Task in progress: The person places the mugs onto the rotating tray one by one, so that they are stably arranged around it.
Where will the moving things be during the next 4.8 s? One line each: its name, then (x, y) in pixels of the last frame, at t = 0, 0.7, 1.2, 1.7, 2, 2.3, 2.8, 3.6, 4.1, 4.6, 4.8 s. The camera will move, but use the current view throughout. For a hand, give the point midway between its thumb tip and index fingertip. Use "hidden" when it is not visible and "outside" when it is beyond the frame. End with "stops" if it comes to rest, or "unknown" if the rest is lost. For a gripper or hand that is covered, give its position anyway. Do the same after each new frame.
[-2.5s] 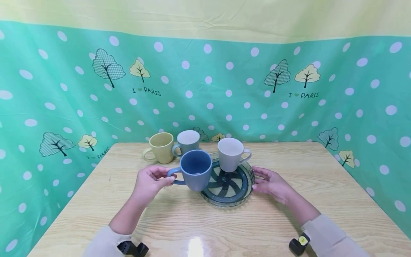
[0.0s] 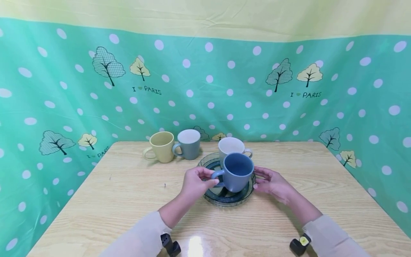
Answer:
blue mug: (237, 172) (243, 173) (245, 172) (245, 172) (246, 172) (246, 171) (246, 170) (246, 169) (245, 166) stops
left hand: (215, 179) (223, 182) (228, 184) (230, 187) (234, 190) (238, 191) (241, 192) (235, 188) (220, 184) (203, 179) (196, 177)

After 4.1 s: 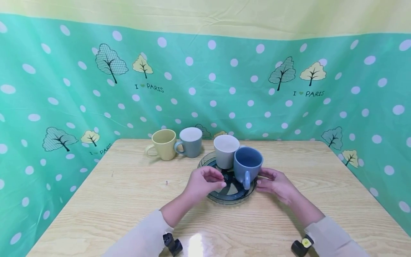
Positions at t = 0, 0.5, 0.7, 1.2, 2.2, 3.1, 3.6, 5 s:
left hand: (222, 182) (205, 177) (198, 175) (190, 171) (178, 171) (163, 166) (155, 161) (142, 152)

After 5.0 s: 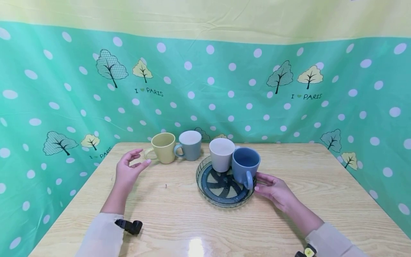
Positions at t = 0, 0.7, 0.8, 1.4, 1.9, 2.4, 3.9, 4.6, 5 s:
left hand: (142, 155) (142, 153) (142, 153) (144, 154) (145, 155) (145, 157) (143, 164) stops

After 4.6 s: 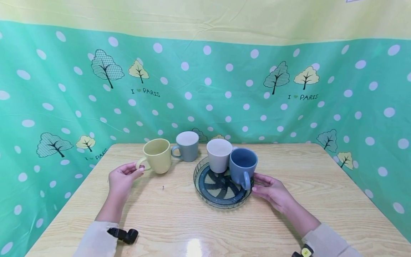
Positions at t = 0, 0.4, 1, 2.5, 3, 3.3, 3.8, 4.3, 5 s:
yellow mug: (157, 156) (158, 157) (163, 158) (179, 161) (183, 163) (189, 164) (194, 166) (200, 168) (211, 172)
left hand: (138, 167) (139, 168) (142, 168) (155, 170) (159, 172) (164, 174) (170, 177) (175, 179) (185, 182)

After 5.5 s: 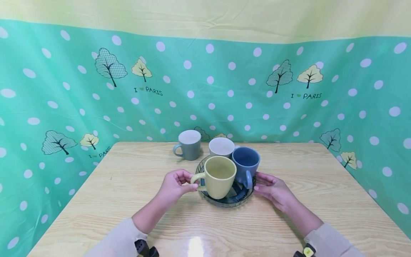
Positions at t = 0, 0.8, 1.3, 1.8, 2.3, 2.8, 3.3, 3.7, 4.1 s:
yellow mug: (220, 177) (228, 182) (230, 183) (234, 182) stops
left hand: (194, 185) (202, 192) (205, 194) (209, 197) (213, 199) (212, 198) (211, 197) (201, 191) (187, 183)

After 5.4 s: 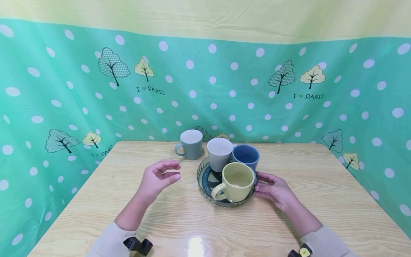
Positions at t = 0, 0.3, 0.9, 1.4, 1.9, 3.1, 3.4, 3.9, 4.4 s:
left hand: (175, 172) (174, 169) (173, 162) (173, 155) (173, 151) (171, 147) (171, 147) (173, 149) (175, 148)

